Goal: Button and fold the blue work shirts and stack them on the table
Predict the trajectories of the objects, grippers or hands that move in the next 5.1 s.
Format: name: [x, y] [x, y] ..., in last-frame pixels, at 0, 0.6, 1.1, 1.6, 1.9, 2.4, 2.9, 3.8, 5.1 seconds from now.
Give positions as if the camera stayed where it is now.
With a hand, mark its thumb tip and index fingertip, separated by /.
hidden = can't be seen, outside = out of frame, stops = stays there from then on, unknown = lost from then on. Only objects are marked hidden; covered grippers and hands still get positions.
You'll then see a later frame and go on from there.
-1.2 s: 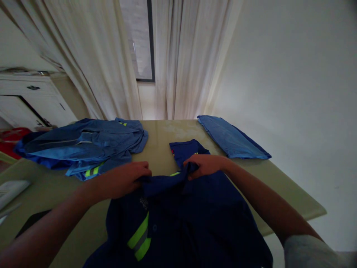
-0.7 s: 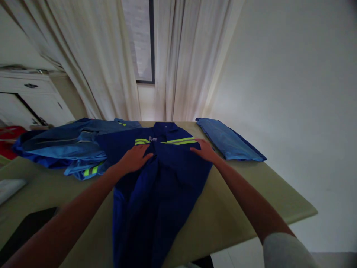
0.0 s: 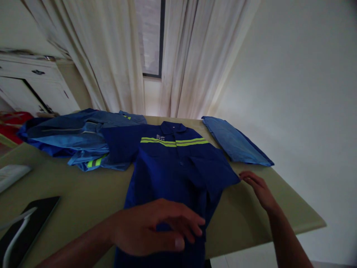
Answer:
dark blue work shirt with yellow reflective stripes: [174, 170] [175, 178] [177, 183] [172, 182] [172, 182] [176, 180] [178, 180] [179, 182] [181, 182]
left hand: [185, 234]/[200, 215] [170, 252]/[181, 217] outside/[202, 202] [180, 204]/[181, 216] [182, 216]/[186, 212] [184, 251]/[186, 237] [170, 192]/[167, 196] outside/[203, 257] [176, 266]/[193, 252]
right hand: [243, 175]/[239, 177] [207, 204]/[208, 182] [222, 193]/[222, 173] [219, 198]/[229, 181] [229, 193]/[231, 181] [234, 206]/[240, 189] [246, 214]/[257, 196] [226, 267]/[218, 242] [245, 262]/[237, 258]

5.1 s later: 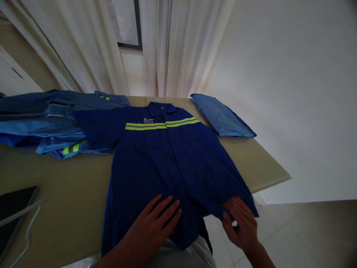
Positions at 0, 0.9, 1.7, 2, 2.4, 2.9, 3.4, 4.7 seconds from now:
dark blue work shirt with yellow reflective stripes: [170, 158] [171, 157] [167, 160] [166, 163] [152, 163] [153, 160] stops
left hand: [169, 224]/[184, 212] [166, 232]/[169, 223] [134, 189]/[135, 192] [145, 147]/[141, 136] [134, 147]/[130, 138] [179, 150]/[181, 142] stops
right hand: [227, 212]/[220, 210] [220, 220]/[212, 207] [196, 159]/[194, 144] [177, 146]/[178, 134] [198, 131]/[200, 131] [180, 147]/[175, 146] [180, 136]/[181, 131] [175, 141]/[168, 135]

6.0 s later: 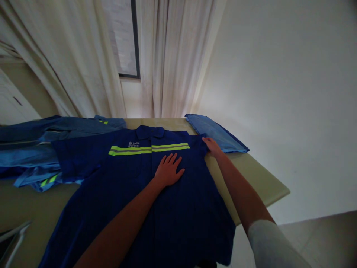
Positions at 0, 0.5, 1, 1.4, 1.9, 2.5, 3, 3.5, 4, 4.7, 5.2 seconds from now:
dark blue work shirt with yellow reflective stripes: [152, 185] [152, 185] [157, 184] [160, 184] [160, 178] [160, 175] [161, 173] [160, 174] stops
left hand: [184, 169]/[181, 157] [184, 169]/[182, 158] [158, 153]/[157, 147] [152, 153]/[150, 146] [152, 150]/[155, 146] [155, 150]/[156, 146] [156, 148]/[156, 146] [155, 144]/[155, 145] [155, 144]/[155, 145] [154, 144]/[154, 145] [154, 143]/[157, 142]

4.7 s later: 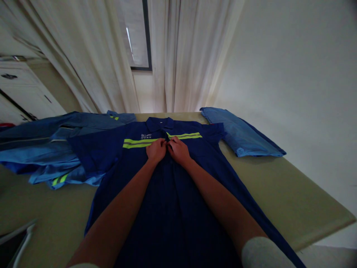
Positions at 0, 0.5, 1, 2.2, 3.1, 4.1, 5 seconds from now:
left hand: [164, 142]/[165, 143] [165, 141]/[168, 140] [174, 145]/[172, 148] [170, 154]/[174, 152] [173, 161]/[173, 164] [180, 176]/[179, 176] [188, 173]/[179, 182]
right hand: [168, 145]/[167, 145] [171, 142]/[172, 144] [169, 163]/[171, 159] [177, 157]/[177, 156] [176, 171]/[176, 171] [181, 207]/[183, 200] [184, 194]/[185, 194]

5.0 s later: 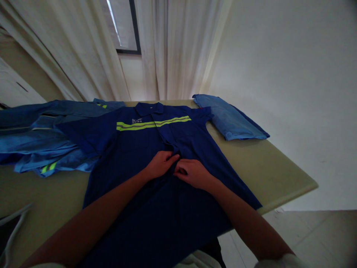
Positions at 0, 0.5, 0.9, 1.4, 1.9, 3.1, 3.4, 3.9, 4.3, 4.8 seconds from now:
left hand: [179, 156]/[171, 165] [192, 177]/[177, 180] [199, 194]/[207, 188] [193, 247]/[192, 219] [191, 248]/[189, 242] [183, 170]/[183, 154] [182, 162]/[182, 153] [160, 130]/[161, 130] [159, 130]/[163, 126] [159, 130]/[161, 130]
right hand: [176, 174]/[177, 174] [187, 160]/[187, 158] [192, 148]/[191, 151] [181, 171]/[179, 149] [185, 163]/[180, 145] [206, 142]/[202, 140] [206, 146]/[202, 142] [197, 148]/[194, 141] [176, 136]/[179, 132] [166, 128]/[164, 127]

